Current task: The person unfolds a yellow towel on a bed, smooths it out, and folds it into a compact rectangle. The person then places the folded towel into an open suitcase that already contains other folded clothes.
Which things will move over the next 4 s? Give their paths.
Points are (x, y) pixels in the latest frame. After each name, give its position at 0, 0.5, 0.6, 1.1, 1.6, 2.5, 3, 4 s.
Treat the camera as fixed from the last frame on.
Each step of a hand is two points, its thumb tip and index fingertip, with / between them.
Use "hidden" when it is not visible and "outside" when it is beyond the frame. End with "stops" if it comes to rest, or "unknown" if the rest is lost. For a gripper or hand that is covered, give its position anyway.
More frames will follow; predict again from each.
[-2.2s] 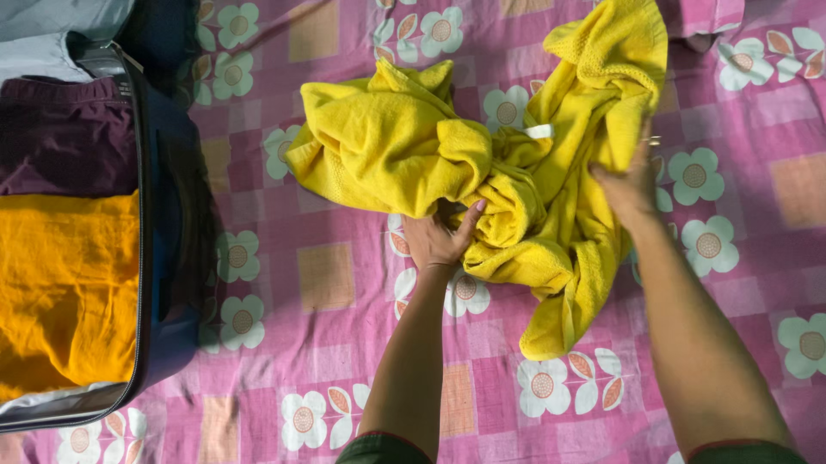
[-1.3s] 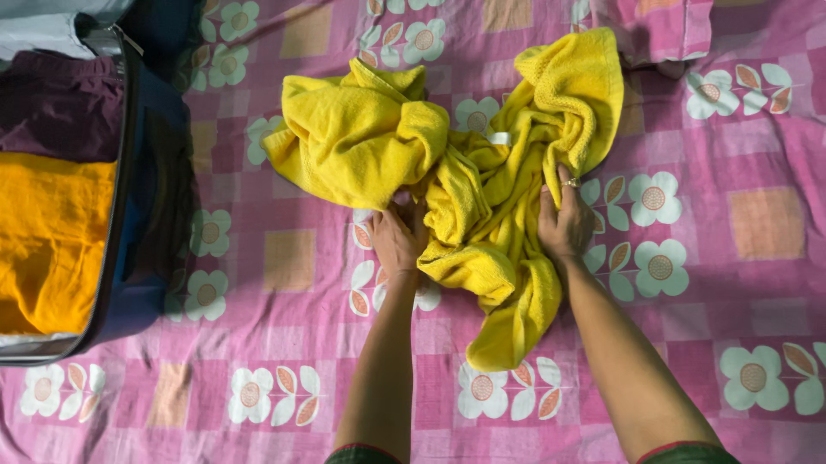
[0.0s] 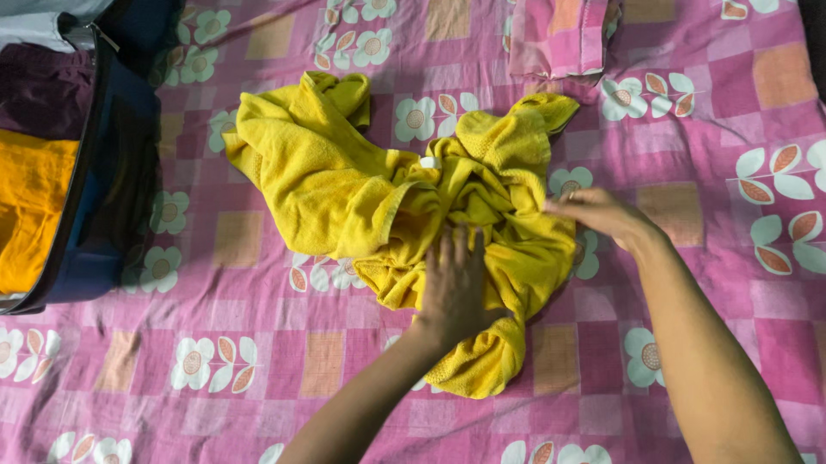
yellow towel: (432, 213) (439, 221) (441, 220) (436, 217) (532, 207) (534, 184) (503, 173) (493, 173)
left hand: (510, 315)/(476, 223) (564, 304)/(539, 292) (577, 310)/(556, 287) (576, 325)/(536, 259) (708, 304)/(693, 252) (463, 224)/(433, 195) (408, 218)/(384, 201) (372, 187)/(336, 166)
right hand: (549, 212)/(556, 214) (605, 196)/(603, 189) (625, 225)/(621, 222) (522, 198)/(524, 159) (730, 159)/(735, 118) (479, 231)/(490, 201) (494, 225)/(513, 189) (449, 215)/(501, 184)

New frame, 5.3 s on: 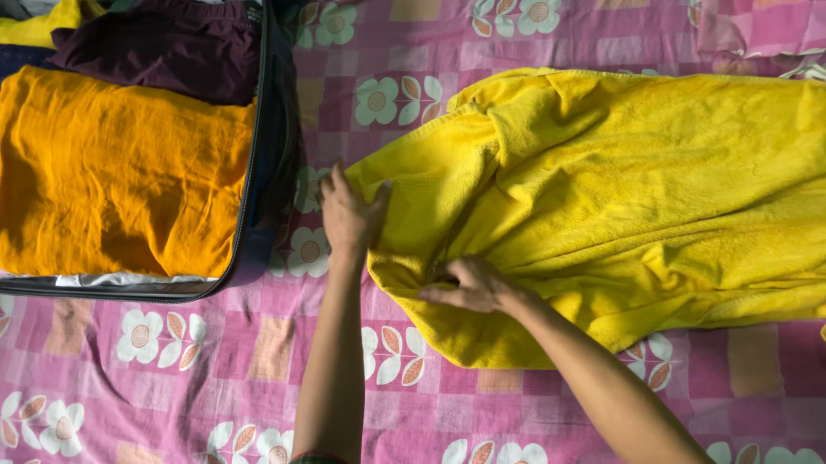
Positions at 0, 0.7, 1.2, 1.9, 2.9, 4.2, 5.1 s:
yellow towel: (607, 206) (582, 231) (546, 236) (516, 238) (485, 209) (515, 202) (515, 232)
left hand: (387, 187)/(334, 161) (364, 265)/(352, 250) (392, 193)/(390, 180) (358, 146)/(363, 140) (340, 77)/(310, 52) (370, 158)/(350, 126) (330, 224)/(311, 198)
right hand: (426, 299)/(451, 294) (487, 193)/(491, 178) (510, 143)/(525, 110) (470, 128)/(481, 120) (452, 94)/(442, 67) (432, 195)/(437, 149) (396, 250)/(416, 202)

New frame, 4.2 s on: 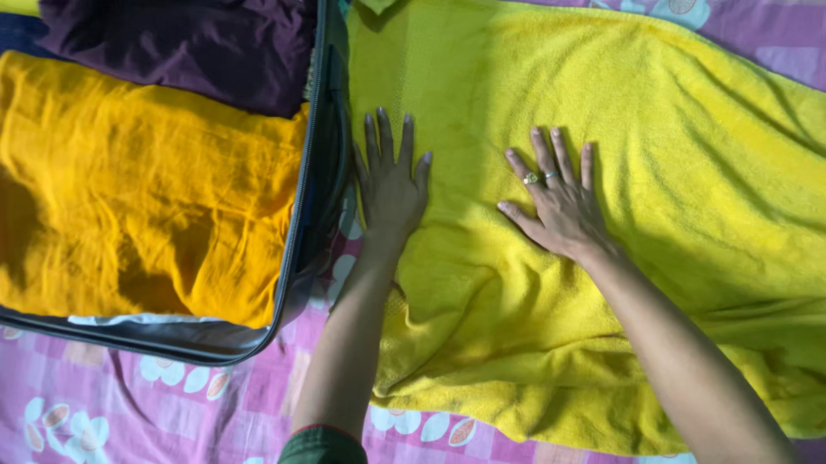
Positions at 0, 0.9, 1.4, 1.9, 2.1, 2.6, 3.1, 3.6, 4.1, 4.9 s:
yellow towel: (613, 226) (611, 265) (584, 285) (573, 291) (553, 299) (537, 290) (566, 283) (566, 266) (565, 280) (598, 271)
left hand: (428, 156)/(407, 115) (379, 238)/(357, 205) (402, 341)/(390, 319) (405, 346)/(393, 349) (358, 341)/(375, 325) (313, 348)/(309, 341) (320, 397)/(318, 354) (256, 348)/(280, 340) (293, 357)/(290, 334) (334, 443)/(333, 434)
right hand: (502, 206)/(512, 147) (454, 271)/(481, 214) (449, 294)/(472, 232) (438, 310)/(445, 278) (432, 316)/(430, 289) outside/(352, 378) (450, 394)/(472, 379) (479, 331)/(473, 329) (469, 375)/(469, 354) outside

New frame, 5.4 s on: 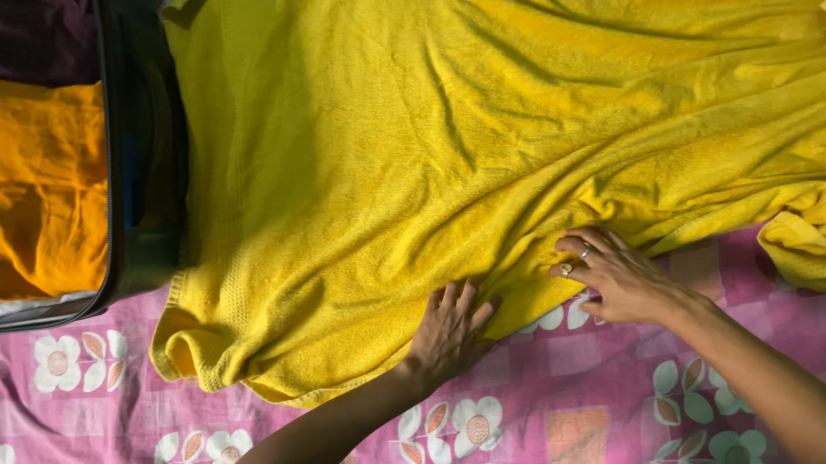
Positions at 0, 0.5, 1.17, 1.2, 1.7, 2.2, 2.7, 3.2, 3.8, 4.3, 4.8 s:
yellow towel: (490, 155) (514, 171) (515, 187) (517, 186) (510, 174) (517, 161) (530, 165) (552, 167) (556, 161) (568, 170) (576, 166)
left hand: (495, 341)/(492, 299) (588, 368)/(579, 333) (599, 258)/(604, 232) (592, 235)/(599, 204) outside outside (695, 121)/(668, 62) (698, 102)/(678, 52) (690, 84)/(673, 40) (689, 108)/(661, 74) outside
right hand: (580, 303)/(557, 273) (641, 333)/(640, 323) (639, 142)/(640, 131) (645, 126)/(648, 111) (754, 18)/outside outside (747, 56)/outside (707, 126)/(752, 59) (695, 112)/(735, 45) (775, 92)/(786, 30) outside

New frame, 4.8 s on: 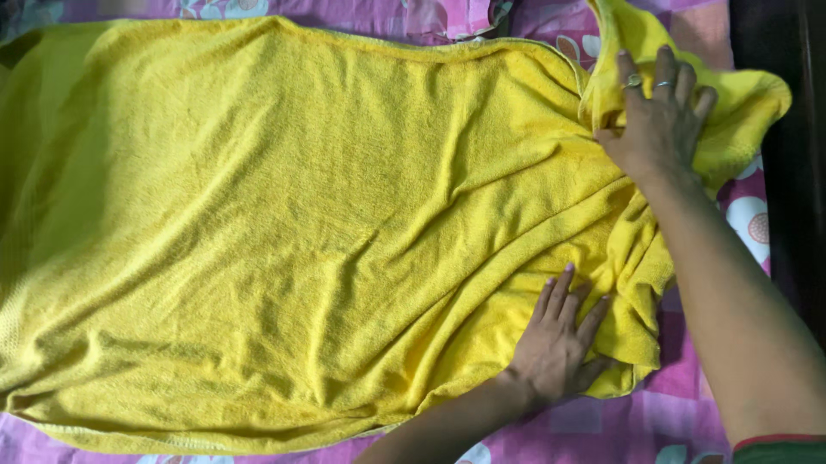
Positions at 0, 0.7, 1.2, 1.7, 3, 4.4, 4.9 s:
yellow towel: (361, 232) (387, 233) (390, 238) (382, 239) (341, 223) (177, 235) (155, 229)
left hand: (615, 370)/(607, 302) (672, 394)/(662, 377) (493, 274)/(470, 232) (466, 427)/(468, 365) (313, 303)/(298, 259) (46, 303)/outside (42, 322)/(19, 306)
right hand: (603, 131)/(628, 56) (707, 66)/(740, 31) (530, 175)/(563, 141) (479, 392)/(444, 330) (347, 369)/(330, 325) (73, 201)/(69, 182) (60, 138)/(79, 144)

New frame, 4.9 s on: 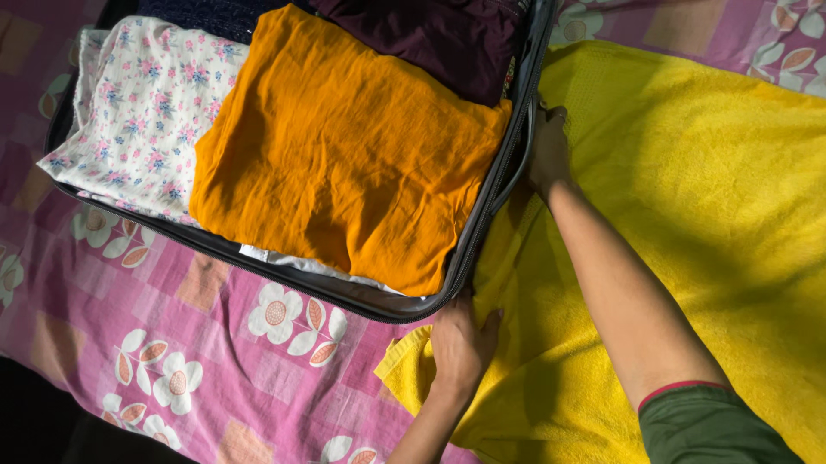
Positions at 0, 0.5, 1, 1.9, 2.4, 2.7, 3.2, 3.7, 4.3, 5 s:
yellow towel: (671, 264) (767, 291) outside outside outside outside outside outside outside outside
left hand: (498, 313)/(469, 282) (663, 388)/(670, 336) outside outside (812, 454)/(776, 384) (774, 436)/(761, 362) (795, 380)/(740, 367) outside outside outside
right hand: (543, 109)/(537, 116) (653, 118)/(647, 115) (804, 147)/(818, 144) outside outside outside outside outside outside outside

